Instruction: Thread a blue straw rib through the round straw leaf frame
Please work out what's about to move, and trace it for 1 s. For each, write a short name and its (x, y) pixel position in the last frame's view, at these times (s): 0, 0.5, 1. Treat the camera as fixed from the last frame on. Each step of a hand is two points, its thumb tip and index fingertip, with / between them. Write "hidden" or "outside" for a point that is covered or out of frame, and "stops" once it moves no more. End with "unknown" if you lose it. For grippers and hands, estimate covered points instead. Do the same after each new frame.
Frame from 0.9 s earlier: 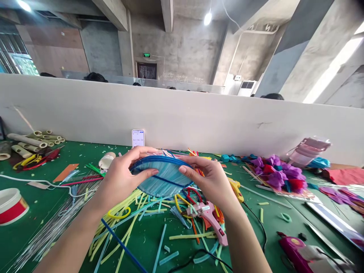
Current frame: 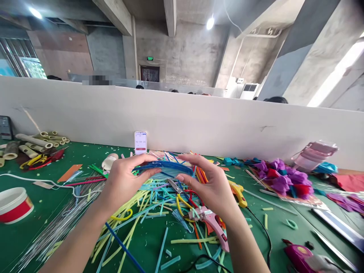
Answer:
left hand: (160, 168)/(161, 162) (164, 170)/(163, 165) (156, 159)/(159, 159)
right hand: (177, 174)/(178, 158) (176, 170)/(175, 167) (182, 165)/(180, 165)

